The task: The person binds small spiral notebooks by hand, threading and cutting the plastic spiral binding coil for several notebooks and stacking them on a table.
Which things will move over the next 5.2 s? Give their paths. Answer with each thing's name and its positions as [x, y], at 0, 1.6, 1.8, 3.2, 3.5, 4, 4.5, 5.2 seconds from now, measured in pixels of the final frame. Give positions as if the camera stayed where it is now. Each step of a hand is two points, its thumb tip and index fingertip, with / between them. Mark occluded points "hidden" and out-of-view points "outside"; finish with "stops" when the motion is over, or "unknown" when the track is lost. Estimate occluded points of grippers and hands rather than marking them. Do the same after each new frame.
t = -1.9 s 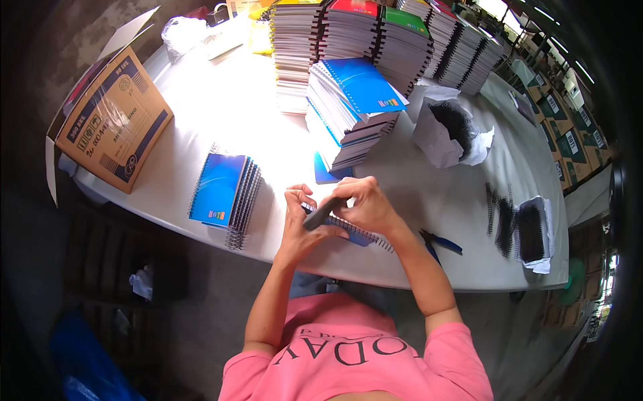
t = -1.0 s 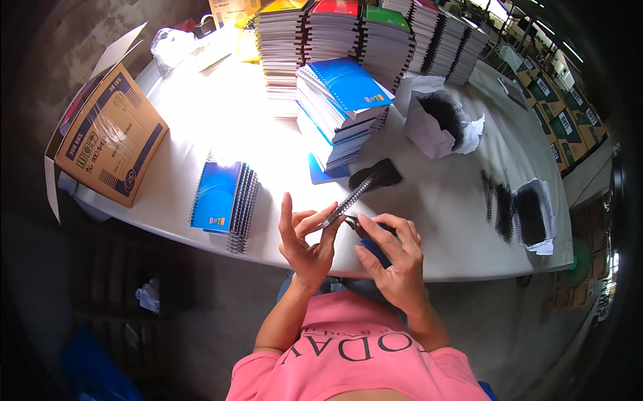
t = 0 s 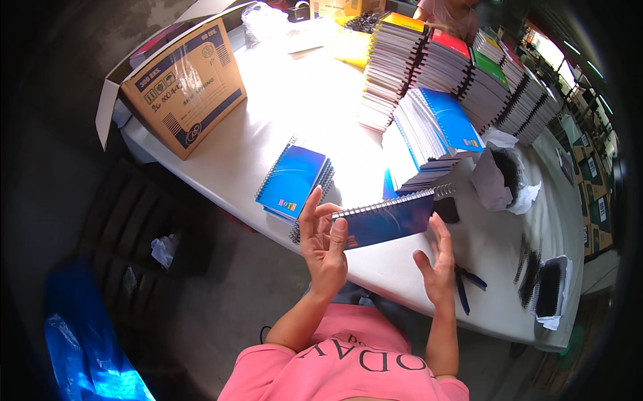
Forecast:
small blue notebook: [387, 221] [305, 176] stops
small blue notebook: [450, 120] [453, 121] [448, 118] [474, 108] [452, 149] [389, 244] [395, 238] [392, 238]
black spiral binding coil: hidden hidden hidden hidden hidden [530, 253] [484, 257] [448, 255]
left hand: [344, 220]/[312, 188] [239, 195]/[227, 182] [317, 194]/[291, 174] [457, 101]/[438, 61] [470, 150]/[470, 105] [402, 262]/[413, 238] [418, 256]/[409, 225] [422, 257]/[414, 235]
right hand: [416, 248]/[433, 220] [470, 124]/[476, 124] [463, 129]/[468, 130] [485, 125]/[495, 124] [489, 184]/[504, 165] [530, 260]/[536, 243] [461, 251]/[460, 237] [431, 257]/[432, 245]

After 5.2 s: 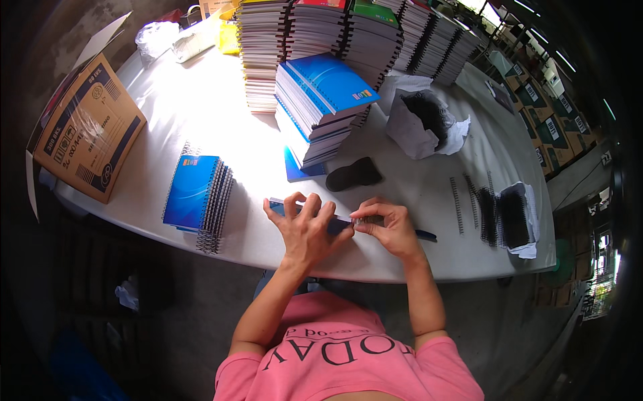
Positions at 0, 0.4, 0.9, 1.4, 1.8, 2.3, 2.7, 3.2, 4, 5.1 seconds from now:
small blue notebook: [313, 219] [316, 220] [322, 218] [323, 224] [323, 224] [328, 214] [330, 210] [324, 211] [338, 216] [337, 215]
black rubber pad: [354, 174] [354, 174] [349, 176] [377, 235] [385, 225] [370, 224] [366, 241] [348, 213] [353, 189] [372, 174]
black spiral binding coil: [374, 221] [374, 226] [380, 224] [355, 232] [378, 246] [390, 251] [392, 255] [374, 238] [353, 214] [345, 197]
left hand: [348, 229]/[331, 211] [348, 231]/[325, 197] [352, 233]/[330, 209] [347, 236]/[325, 219] [348, 237]/[326, 219] [348, 234]/[327, 214] [346, 232]/[327, 211] [338, 224]/[322, 205] [342, 216]/[301, 185] [319, 193]/[302, 178]
right hand: [356, 227]/[353, 216] [359, 222]/[353, 201] [368, 181]/[356, 168] [372, 223]/[367, 217] [368, 217]/[361, 213] [359, 222]/[353, 215] [358, 224]/[355, 217] [349, 212]/[344, 203] [339, 193]/[336, 186] [393, 202]/[406, 169]

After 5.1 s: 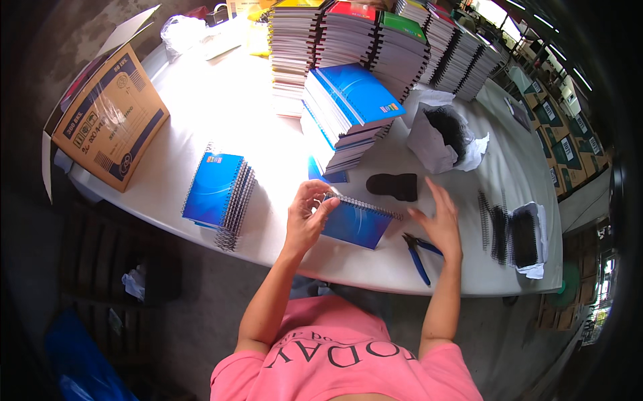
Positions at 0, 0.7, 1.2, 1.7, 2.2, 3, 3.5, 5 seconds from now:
small blue notebook: [356, 223] [358, 219] [361, 220] [345, 215] [279, 214] [212, 184] stops
small blue notebook: [359, 94] [359, 94] [359, 94] [359, 94] [359, 94] [359, 94] [384, 73] [331, 231]
blue-handled cutting pliers: [419, 252] [369, 240] [370, 248] [411, 248] [429, 253] stops
black spiral binding coil: [365, 206] [367, 207] [365, 208] [348, 197] [263, 195] [196, 175] stops
left hand: [339, 200]/[324, 184] [338, 215]/[285, 177] [346, 225]/[293, 181] [321, 214]/[260, 181] [237, 226]/[202, 198] [175, 215]/[172, 199] [233, 205]/[202, 176] [357, 236]/[334, 223]
right hand: [410, 214]/[425, 183] [361, 253]/[368, 227] [361, 257]/[366, 230] [404, 253]/[415, 233] [312, 201]/[323, 168] [279, 126]/[280, 90] [396, 89]/[405, 93] [469, 205]/[468, 189]

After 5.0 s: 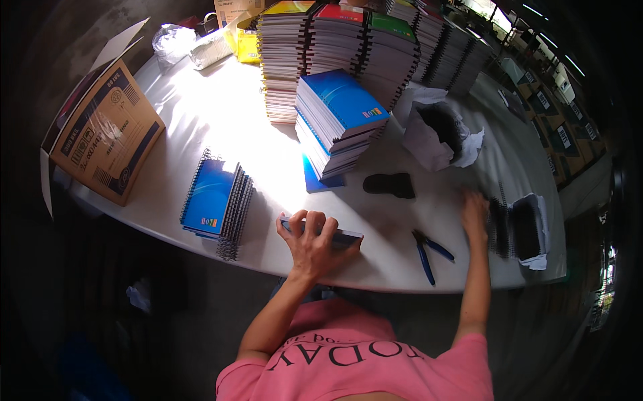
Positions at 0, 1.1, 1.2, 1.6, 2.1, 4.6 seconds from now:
black rubber pad: [389, 184] [389, 184] [389, 184] [383, 182] [368, 246] [357, 222]
black spiral binding coil: hidden [372, 240] [374, 237] [389, 237] [400, 261] [370, 229]
left hand: [356, 239]/[332, 228] [356, 241]/[333, 222] [353, 242]/[332, 222] [353, 244]/[324, 232] [351, 248]/[321, 233] [342, 233]/[331, 218]
right hand: [467, 200]/[464, 184] [364, 238]/[360, 225] [365, 237]/[361, 216] [396, 191]/[383, 181] [376, 227]/[367, 222] [354, 239]/[366, 216]

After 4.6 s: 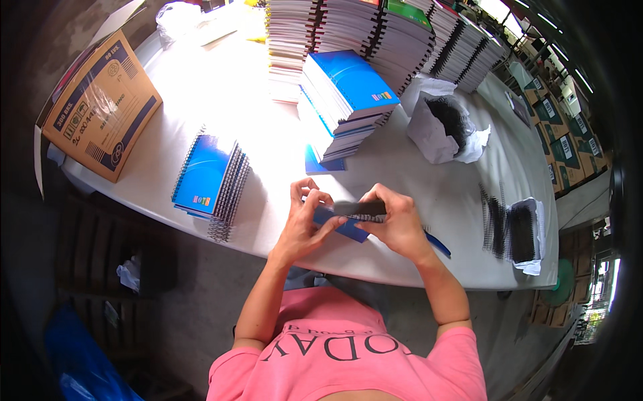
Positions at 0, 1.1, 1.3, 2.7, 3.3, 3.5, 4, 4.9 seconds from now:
small blue notebook: [340, 223] [335, 228] [329, 224] [337, 210] [332, 210] [334, 217] [336, 229] [346, 230]
black rubber pad: [358, 209] [384, 227] [362, 227] [344, 195] [344, 195] [344, 195] [359, 198] [332, 206]
black spiral binding coil: [370, 218] [387, 257] [387, 255] [371, 210] [403, 212] [367, 219] [373, 240] [361, 236]
left hand: [341, 219]/[330, 203] [342, 239]/[331, 216] [344, 241]/[331, 218] [343, 215]/[333, 200] [334, 218]/[331, 201] [338, 227]/[328, 208] [339, 233]/[307, 200] [344, 231]/[310, 202]
right hand: [353, 226]/[367, 203] [367, 229]/[364, 220] [361, 225]/[359, 220] [349, 214]/[355, 204] [338, 208]/[346, 208] [346, 213]/[349, 209] [373, 216]/[369, 195] [343, 209]/[336, 200]

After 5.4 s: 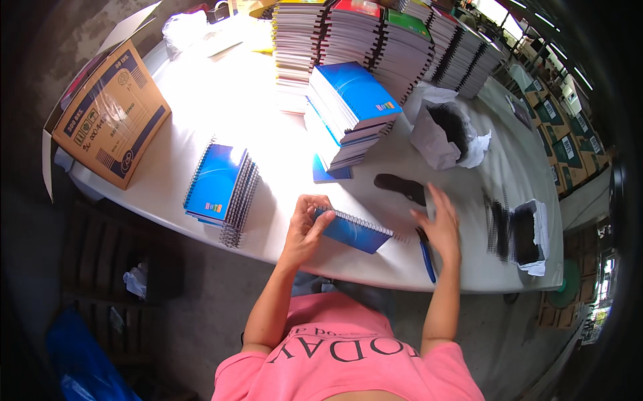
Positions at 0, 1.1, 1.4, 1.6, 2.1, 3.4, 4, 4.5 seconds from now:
small blue notebook: [354, 233] [356, 209] [357, 201] [355, 202] [333, 205] [199, 197] [222, 183] [212, 185]
blue-handled cutting pliers: [427, 251] [382, 245] [372, 260] [372, 242] [425, 259] stops
black spiral binding coil: [365, 224] [364, 204] [367, 199] [359, 198] [340, 188] [182, 167] [241, 198] [236, 192]
left hand: [335, 216]/[321, 199] [344, 221]/[302, 190] [340, 226]/[310, 205] [338, 219]/[297, 199] [293, 207]/[264, 186] [146, 180]/[119, 166] [189, 197]/[194, 181] [172, 212]/[167, 197]
right hand: [416, 214]/[430, 187] [363, 257]/[368, 231] [376, 256]/[356, 246] [378, 254]/[369, 235] [392, 278]/[376, 255] [204, 182]/[157, 120] [223, 188]/[254, 145] [330, 84]/[355, 52]

